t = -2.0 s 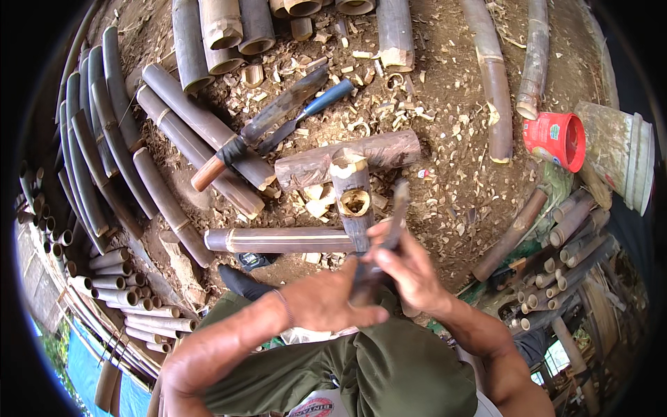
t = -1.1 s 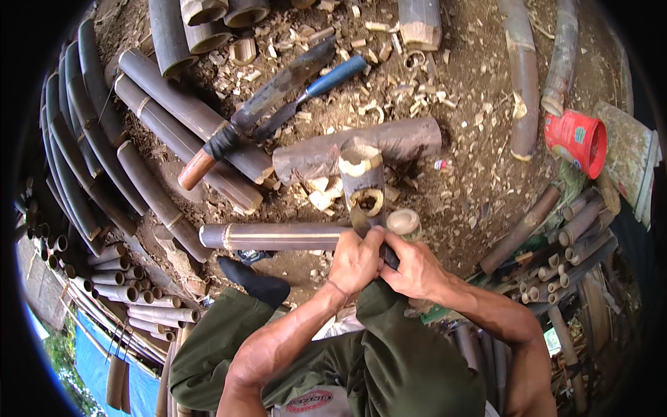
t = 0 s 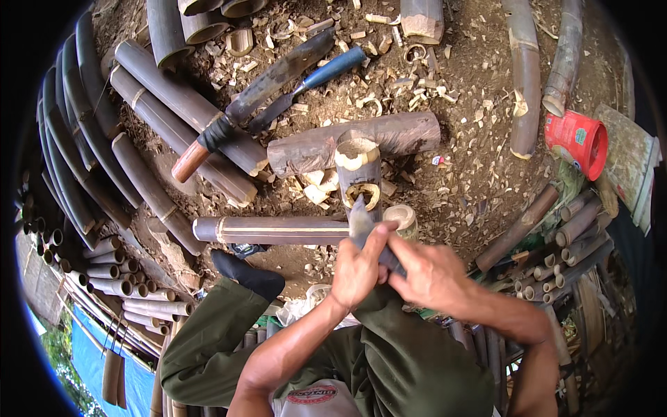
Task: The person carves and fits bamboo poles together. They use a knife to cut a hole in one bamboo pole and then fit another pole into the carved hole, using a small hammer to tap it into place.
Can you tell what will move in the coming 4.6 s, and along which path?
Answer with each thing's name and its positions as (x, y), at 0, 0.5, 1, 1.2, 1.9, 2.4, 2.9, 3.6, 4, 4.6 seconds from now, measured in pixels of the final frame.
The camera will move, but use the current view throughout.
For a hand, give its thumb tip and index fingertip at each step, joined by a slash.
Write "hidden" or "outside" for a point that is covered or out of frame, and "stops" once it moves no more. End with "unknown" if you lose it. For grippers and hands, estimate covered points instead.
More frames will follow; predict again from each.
carving knife with dark wooden handle: (388, 254) (371, 258) (377, 249) (365, 253) (417, 213) (417, 170) (420, 194) (331, 252) (312, 227) (309, 238)
left hand: (379, 227)/(392, 223) (365, 227)/(371, 227) (371, 222)/(382, 230) (366, 229)/(359, 235) (383, 195)/(408, 202) (359, 192)/(384, 186) (358, 200)/(384, 191) (330, 283)/(316, 259) (285, 249)/(275, 226) (281, 251)/(287, 232)
right hand: (390, 271)/(389, 237) (366, 269)/(369, 240) (376, 262)/(381, 239) (355, 264)/(362, 228) (413, 227)/(413, 218) (388, 205)/(394, 198) (396, 225)/(398, 215) (334, 233)/(335, 239) (348, 200)/(318, 212) (348, 231)/(328, 227)

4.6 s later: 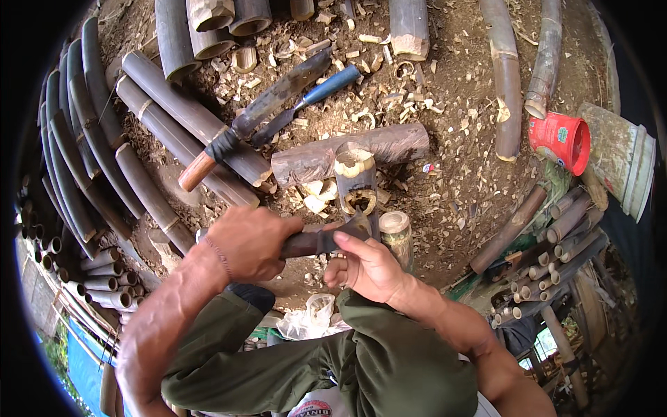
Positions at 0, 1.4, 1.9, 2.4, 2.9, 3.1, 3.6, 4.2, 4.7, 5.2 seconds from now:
carving knife with dark wooden handle: (311, 242) (332, 261) (366, 259) (315, 241) (317, 220) (368, 263) (458, 248) (404, 245) (369, 259) (415, 237)
left hand: (285, 254)/(290, 236) (302, 270)/(306, 258) (365, 284)/(356, 259) (300, 253)/(297, 241) (309, 232)/(298, 229) (364, 300)/(344, 265) (397, 256)/(384, 204) (381, 224)/(404, 228) (362, 233)/(353, 251) (384, 219)/(408, 214)
right hand: (347, 233)/(328, 231) (353, 253)/(341, 247) (365, 240)/(362, 239) (325, 231)/(317, 226) (358, 219)/(341, 220) (389, 241)/(373, 233) (444, 256)/(449, 223) (409, 257)/(403, 238) (355, 266)/(360, 237) (416, 250)/(412, 231)

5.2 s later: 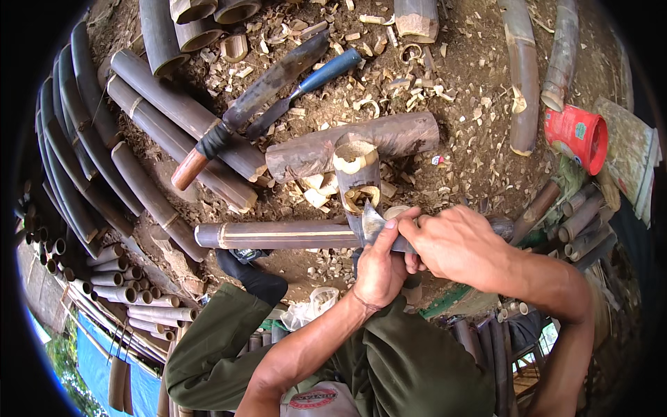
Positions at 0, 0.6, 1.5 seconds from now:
carving knife with dark wooden handle: (422, 237) (374, 255) (405, 161)
left hand: (390, 217)/(416, 211) (369, 225)/(358, 246) (351, 201)/(392, 201)
right hand: (423, 251)/(419, 231) (362, 264)/(366, 227) (397, 199)/(403, 193)

